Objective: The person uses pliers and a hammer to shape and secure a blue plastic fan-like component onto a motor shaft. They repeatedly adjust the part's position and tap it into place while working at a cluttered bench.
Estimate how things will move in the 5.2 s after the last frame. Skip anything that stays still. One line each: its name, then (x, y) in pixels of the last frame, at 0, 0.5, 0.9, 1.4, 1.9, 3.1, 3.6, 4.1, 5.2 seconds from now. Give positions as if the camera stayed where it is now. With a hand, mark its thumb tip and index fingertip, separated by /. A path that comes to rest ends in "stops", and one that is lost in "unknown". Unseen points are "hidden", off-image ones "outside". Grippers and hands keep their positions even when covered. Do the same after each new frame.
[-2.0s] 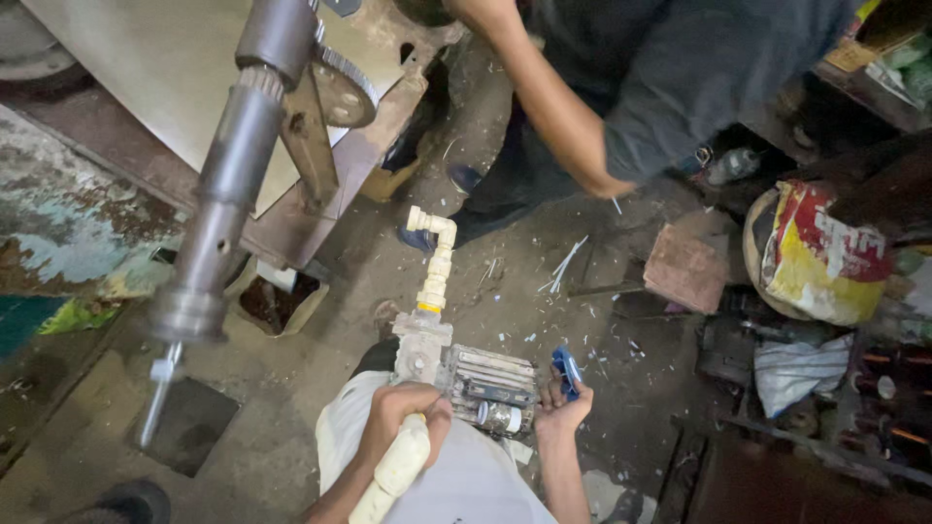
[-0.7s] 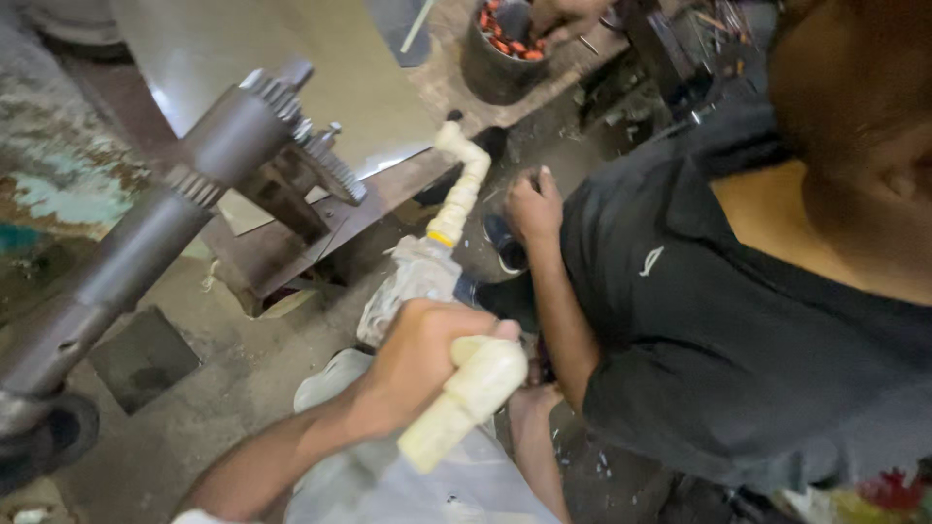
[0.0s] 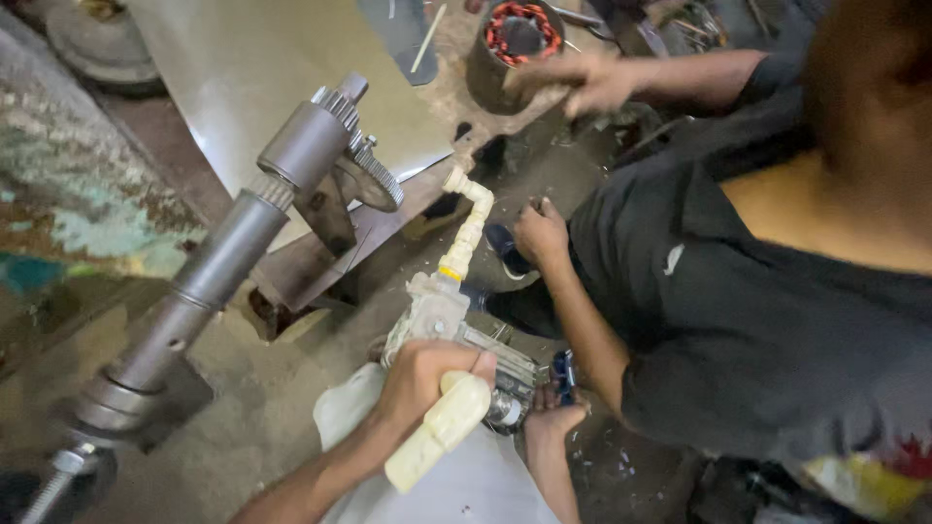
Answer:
pump motor with cream pipes: (459, 349) (463, 436) outside (690, 488) (789, 241) outside outside outside outside
blue plastic fan: (564, 376) (566, 474) outside outside (822, 355) outside outside outside outside
left hand: (493, 364)/(473, 386) (475, 469)/(467, 480) outside outside outside outside outside unknown
right hand: (587, 403)/(565, 389) (577, 488)/(564, 477) outside outside (830, 357)/(819, 336) outside outside outside outside

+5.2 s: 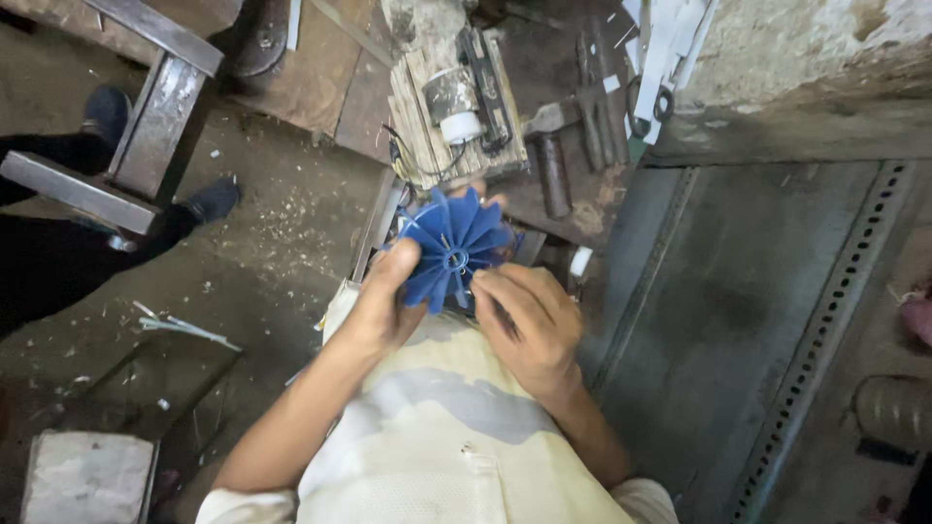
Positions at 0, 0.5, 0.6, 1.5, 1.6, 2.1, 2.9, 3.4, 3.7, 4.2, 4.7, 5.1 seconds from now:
blue plastic fan: (454, 253) (456, 264) (460, 272) (474, 234) (473, 230) (454, 204) (425, 207) (438, 217) (440, 220) (444, 214) (490, 213) (486, 201)
cutting pliers: (594, 116) (594, 116) (594, 116) (594, 116) (594, 116) (637, 213) (518, 303) (498, 294) (494, 295) (489, 294) (509, 296) (503, 291)
left hand: (408, 249)/(468, 199) (460, 277)/(466, 225) (469, 278)/(474, 228) (459, 227)/(474, 181) (455, 213)/(472, 158) (439, 184)/(450, 132) (422, 200)/(420, 147) (441, 216)/(434, 164) (449, 224)/(438, 168) (459, 223)/(444, 166) (496, 235)/(500, 164) (498, 219)/(494, 153)
right hand: (474, 288)/(483, 276) (470, 300)/(468, 255) (478, 302)/(478, 253) (602, 115)/(627, 105) (584, 116)/(609, 108) (632, 257)/(606, 244) (510, 337)/(491, 315) (493, 330)/(481, 312) (491, 333)/(481, 326) (480, 325)/(479, 328) (493, 317)/(501, 324) (496, 321)/(501, 321)

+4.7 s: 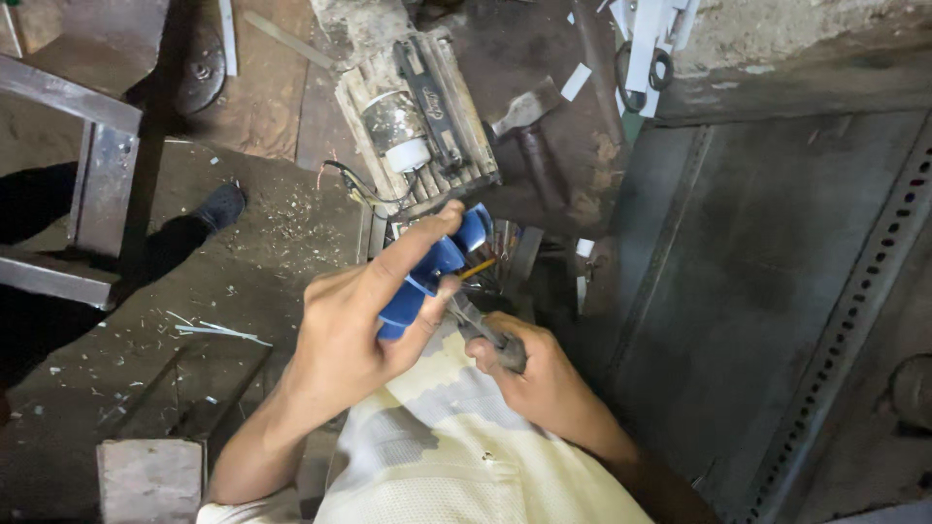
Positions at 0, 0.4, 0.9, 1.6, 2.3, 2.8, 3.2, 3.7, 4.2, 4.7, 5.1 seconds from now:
blue plastic fan: (434, 271) (426, 261) (425, 244) (426, 336) (473, 334) (437, 351) (455, 365) (504, 285) (511, 300) (518, 263) (520, 256)
cutting pliers: (484, 329) (478, 324) (481, 312) (521, 304) (526, 303) (530, 288) (519, 294) (576, 291) (579, 209) (558, 214) (557, 215)
left hand: (447, 288)/(436, 218) (444, 276)/(426, 208) (430, 261)/(409, 199) (434, 318)/(437, 290) (505, 306)/(516, 281) (466, 325)/(480, 294) (483, 323)/(493, 290) (508, 238)/(530, 251) (514, 262)/(510, 230) (524, 225)/(531, 196) (524, 220)/(525, 200)
right hand: (470, 349)/(482, 352) (475, 353)/(481, 350) (474, 339)/(480, 333) (507, 321)/(504, 321) (524, 326)/(524, 298) (554, 291)/(549, 265) (531, 294)/(523, 272) (557, 295)/(558, 257) (567, 207)/(577, 192) (538, 223)/(543, 200) (545, 213)/(549, 187)

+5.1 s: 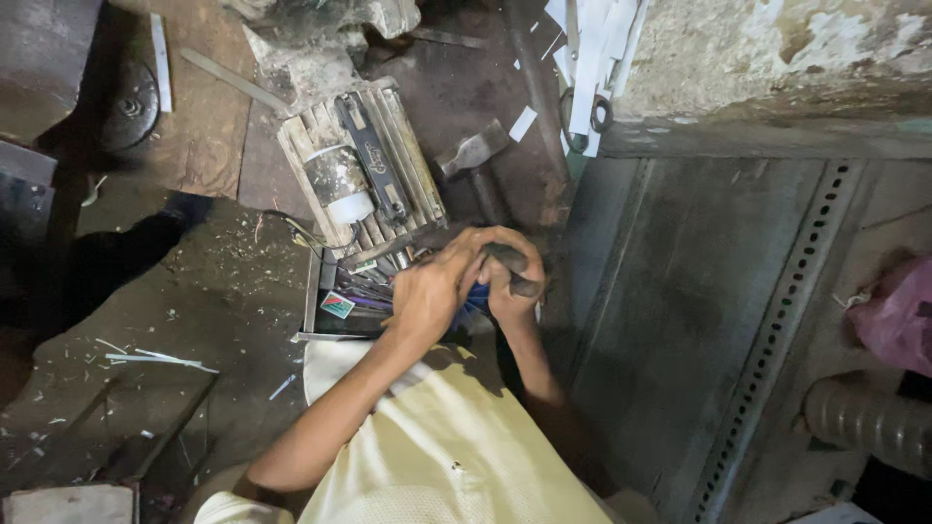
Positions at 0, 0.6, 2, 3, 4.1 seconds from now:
blue plastic fan: (472, 298) (446, 335) (383, 391) (413, 364) (421, 316)
cutting pliers: (505, 265) (517, 266) (525, 304) (520, 227) (470, 379)
left hand: (476, 264)/(477, 243) (449, 288)/(445, 272) (397, 413)/(374, 345) (425, 382)/(408, 345) (402, 354)/(417, 317)
right hand: (495, 259)/(499, 232) (513, 260)/(520, 232) (602, 310)/(580, 292) (521, 262)/(536, 238) (477, 411)/(483, 385)

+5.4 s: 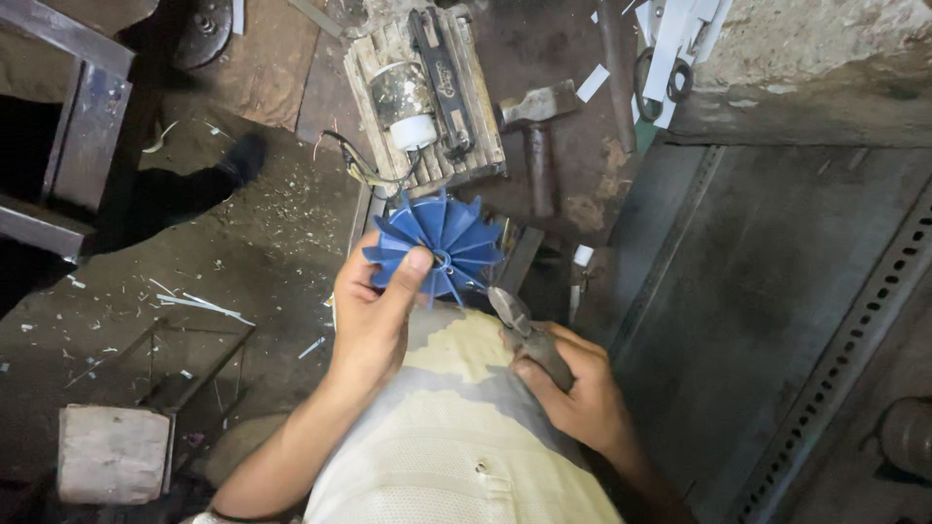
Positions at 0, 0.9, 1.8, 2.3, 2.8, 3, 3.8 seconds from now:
blue plastic fan: (435, 250) (417, 332) (419, 314) (423, 315) (430, 311) (403, 312) (355, 345)
cutting pliers: (530, 335) (595, 166) (510, 359) (510, 360) (507, 355) (592, 293) (585, 168)
left hand: (419, 261)/(419, 240) (426, 353)/(415, 316) (427, 328)/(404, 319) (437, 336)/(408, 322) (434, 331)/(413, 311) (410, 326)/(390, 304) (364, 368)/(361, 329)
right hand: (526, 369)/(521, 352) (581, 181)/(607, 175) (496, 384)/(502, 350) (496, 383)/(507, 349) (509, 378)/(520, 347) (565, 293)/(586, 277) (580, 178)/(591, 154)

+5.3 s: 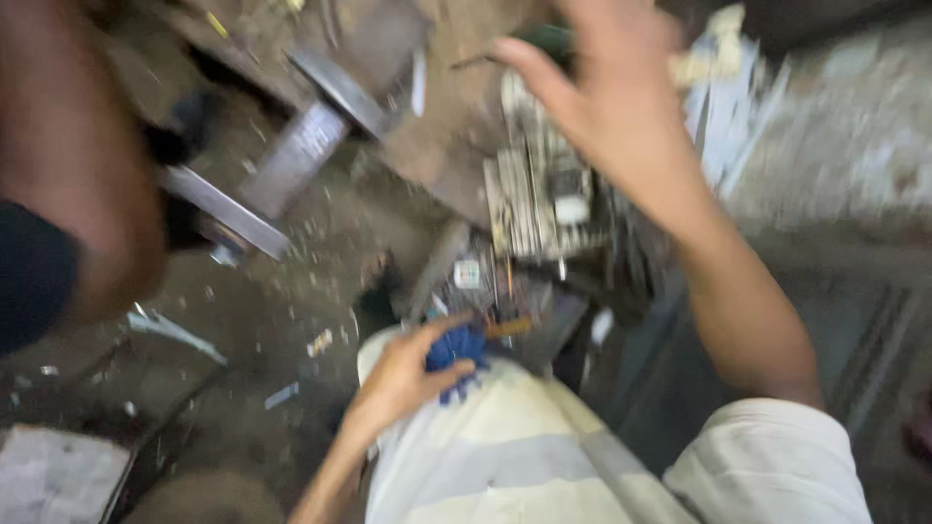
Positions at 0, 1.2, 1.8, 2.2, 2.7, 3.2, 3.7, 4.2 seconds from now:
blue plastic fan: (456, 357) (505, 337) (486, 312) (468, 308) (461, 304) (463, 311) (463, 310) (472, 304)
green-handled screwdriver: (527, 47) (537, 374) (498, 327) (484, 321) (468, 324) (471, 322) (475, 320) (478, 318)
left hand: (470, 371)/(465, 317) (509, 358)/(494, 315) (482, 321)/(476, 292) (477, 315)/(451, 290) (466, 320)/(452, 296) (466, 325)/(453, 303) (463, 329)/(450, 305) (473, 321)/(469, 286)
right hand: (512, 62)/(543, 11) (542, 397)/(538, 367) (502, 330)/(508, 333) (487, 324)/(495, 331) (473, 326)/(475, 331) (467, 329)/(472, 337) (463, 331)/(469, 338) (480, 318)/(479, 313)

